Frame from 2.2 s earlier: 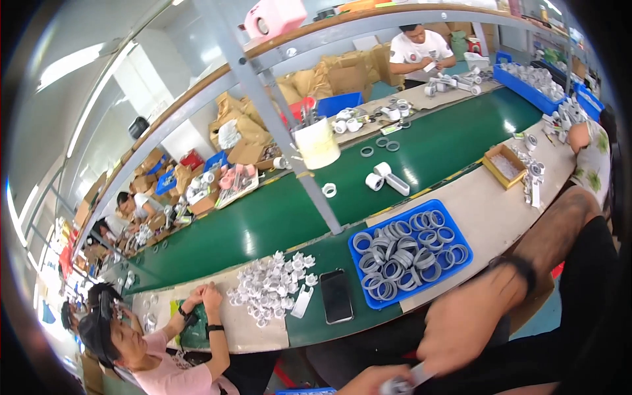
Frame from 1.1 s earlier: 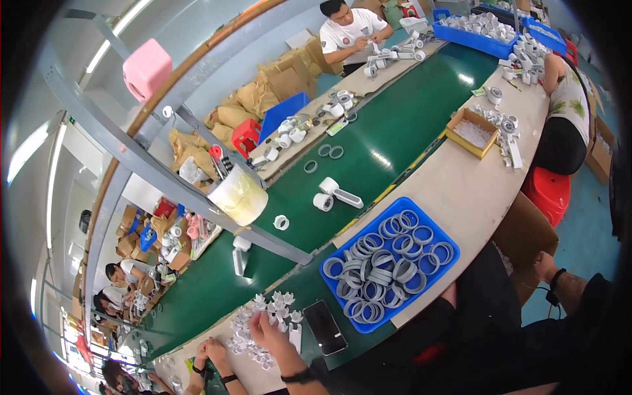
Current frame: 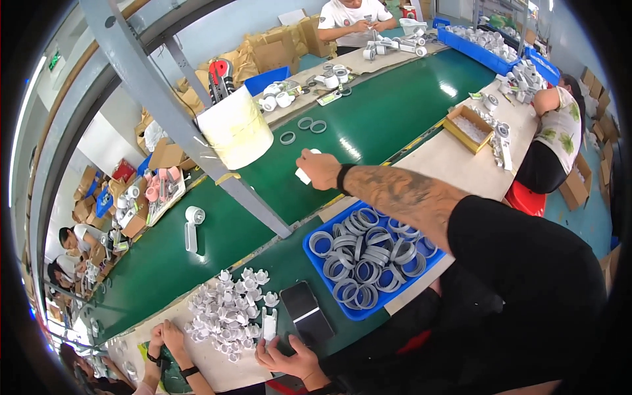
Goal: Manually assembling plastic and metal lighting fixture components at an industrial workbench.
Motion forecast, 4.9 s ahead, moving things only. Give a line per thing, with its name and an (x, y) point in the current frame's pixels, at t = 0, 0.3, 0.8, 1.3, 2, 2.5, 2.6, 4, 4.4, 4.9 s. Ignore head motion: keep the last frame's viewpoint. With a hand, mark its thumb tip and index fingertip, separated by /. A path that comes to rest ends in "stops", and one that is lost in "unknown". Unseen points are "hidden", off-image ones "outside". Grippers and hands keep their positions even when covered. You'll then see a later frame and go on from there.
white and grey handled fixture body: (314, 156) (361, 158) (423, 292) (407, 313) (331, 265) (320, 238) (312, 235) (357, 222) (382, 223) (266, 348)
white cylindrical sleeve: (303, 175) (355, 179) (437, 334) (409, 353) hidden hidden hidden hidden hidden hidden
left hand: (294, 336)/(282, 342) (304, 342)/(279, 349) (444, 340)/(400, 308) (421, 339)/(382, 322) (401, 290)/(376, 269) (393, 256)/(369, 238) (386, 253)/(357, 227) (426, 232)/(405, 227) (441, 255)/(421, 244) (298, 333)/(277, 339)
right hand: (320, 179)/(306, 165) (371, 185)/(356, 148) (445, 325)/(417, 301) (429, 348)/(408, 316) (361, 305)/(378, 281) (346, 288)/(363, 255) (342, 279)/(361, 248) (401, 227)/(406, 217) (421, 258)/(417, 244) (335, 196)/(339, 179)

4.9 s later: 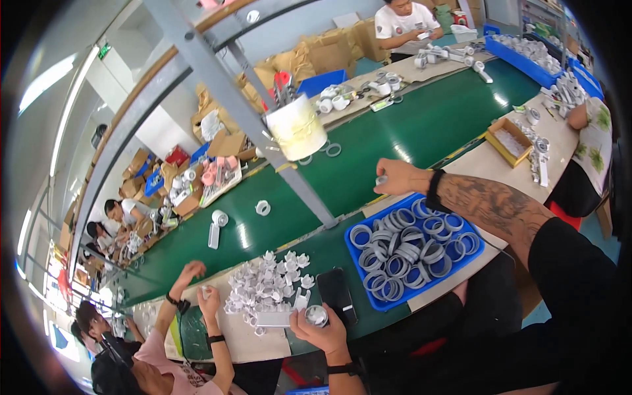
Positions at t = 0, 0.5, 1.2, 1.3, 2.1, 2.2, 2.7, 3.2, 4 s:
white and grey handled fixture body: (294, 318) (282, 316) outside outside (311, 305) (307, 245) (310, 194) (304, 239) (304, 239)
small white notched collar: (381, 181) (319, 191) stops
left hand: (326, 310)/(306, 312) (326, 309)/(302, 310) outside/(471, 369) (468, 393)/(474, 365) (306, 313)/(290, 291) (306, 254)/(290, 244) (305, 226)/(286, 210) (346, 317)/(327, 317) (388, 364)/(378, 363)
right hand: (379, 191)/(384, 177) (352, 276)/(347, 271) (475, 380)/(454, 385) (474, 381)/(457, 386) (539, 238)/(538, 245) (536, 272)/(536, 274) (539, 291)/(540, 288) (522, 255)/(528, 239) (491, 217)/(489, 216)

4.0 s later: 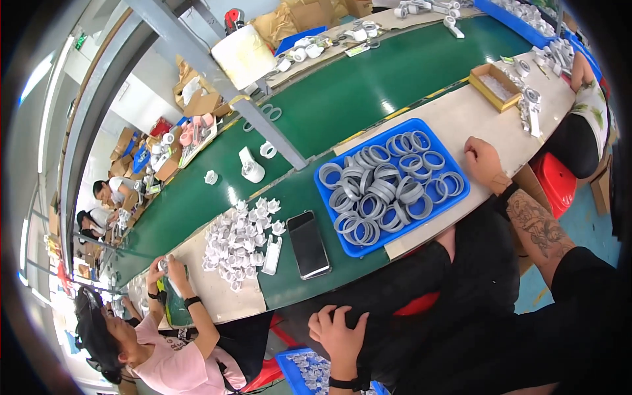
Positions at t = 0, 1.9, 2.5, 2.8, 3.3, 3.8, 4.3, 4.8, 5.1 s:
left hand: (367, 318)/(354, 316) (407, 257)/(411, 256) (394, 268)/(400, 267) (400, 270)/(405, 269) (413, 265)/(416, 262) (414, 251)/(413, 249) (421, 252)/(421, 248) (427, 253)/(427, 250) (427, 254)/(425, 253)
right hand: (475, 154)/(474, 153) (487, 249)/(434, 237) (322, 364)/(305, 334) (375, 379)/(353, 345) (499, 178)/(427, 180) (428, 250)/(420, 238) (430, 252)/(424, 243) (431, 258)/(429, 252) (431, 259)/(431, 255)

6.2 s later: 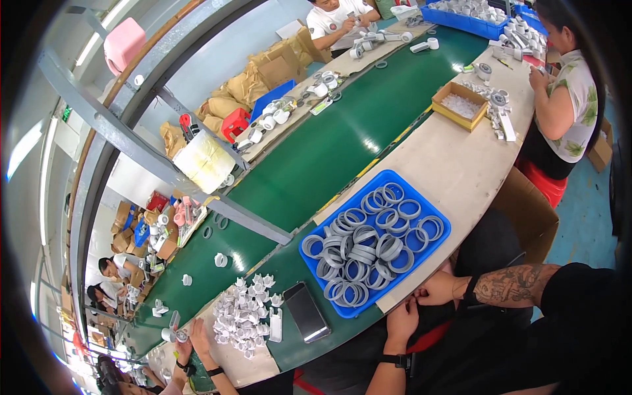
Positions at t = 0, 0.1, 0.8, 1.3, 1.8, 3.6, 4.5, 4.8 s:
left hand: (417, 301)/(415, 297) (417, 301)/(415, 297) (417, 306)/(416, 299) (420, 308)/(417, 301) (426, 292)/(411, 282) (454, 308)/(429, 312) (445, 311)/(424, 313) (415, 340)/(409, 336)
right hand: (422, 303)/(422, 299) (422, 304)/(422, 299) (423, 302)/(419, 297) (420, 303)/(422, 299) (441, 321)/(441, 319) (454, 204)/(456, 202) (454, 200)/(457, 201) (442, 300)/(445, 297)

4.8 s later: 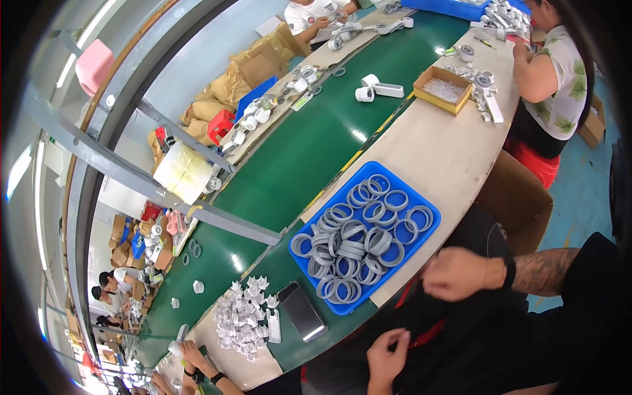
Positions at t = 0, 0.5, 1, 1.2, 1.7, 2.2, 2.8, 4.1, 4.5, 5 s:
white and grey handled fixture body: (382, 87) (382, 87) (349, 87) (355, 93) (330, 110) (240, 362) (278, 339) (288, 324) (292, 318) (216, 315)
white cylindrical sleeve: (364, 95) (364, 95) (345, 101) (340, 105) (330, 124) (220, 344) (275, 369) (284, 359) (284, 348) hidden
left hand: (410, 334)/(404, 331) (317, 335)/(303, 336) (314, 314)/(295, 315) (318, 313)/(297, 312) (318, 319)/(298, 319) (342, 359)/(282, 333) (293, 360)/(308, 309) (332, 322)/(301, 302) (341, 313)/(300, 288) (334, 293)/(298, 268)
right hand: (433, 293)/(436, 291) (411, 311)/(396, 298) (364, 108)/(360, 103) (352, 118)/(340, 106) (347, 115)/(333, 103) (309, 323)/(276, 288) (311, 326)/(301, 301) (291, 321)/(305, 291) (300, 307)/(307, 277) (271, 322)/(274, 288)

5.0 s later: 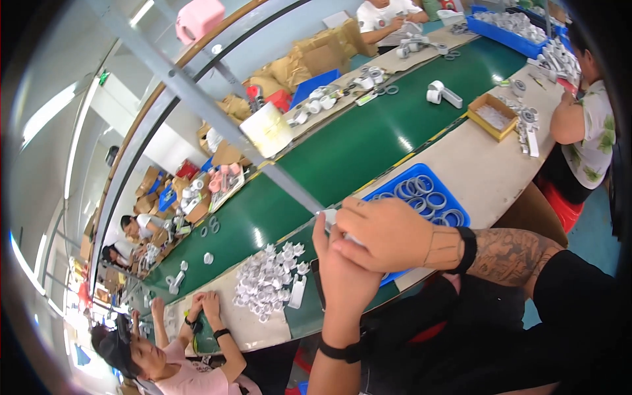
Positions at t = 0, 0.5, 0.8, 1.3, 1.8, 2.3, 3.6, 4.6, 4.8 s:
white and grey handled fixture body: (331, 217) (327, 218) (335, 225) (281, 289) (279, 302) (275, 297) hidden (276, 265) (268, 213)
left hand: (387, 245)/(365, 219) (375, 221)/(353, 206) (387, 232)/(367, 217) (311, 285)/(295, 287) (301, 300)/(289, 301) (326, 323)/(309, 317) outside/(412, 385) (244, 263)/(255, 253) (264, 203)/(257, 204)
right hand: (340, 253)/(348, 227) (337, 220)/(348, 213) (352, 234)/(356, 228) (371, 180)/(375, 175) (339, 182)/(338, 167) (322, 332)/(315, 327) (400, 387)/(396, 380) (511, 256)/(512, 265) (533, 263)/(531, 272)

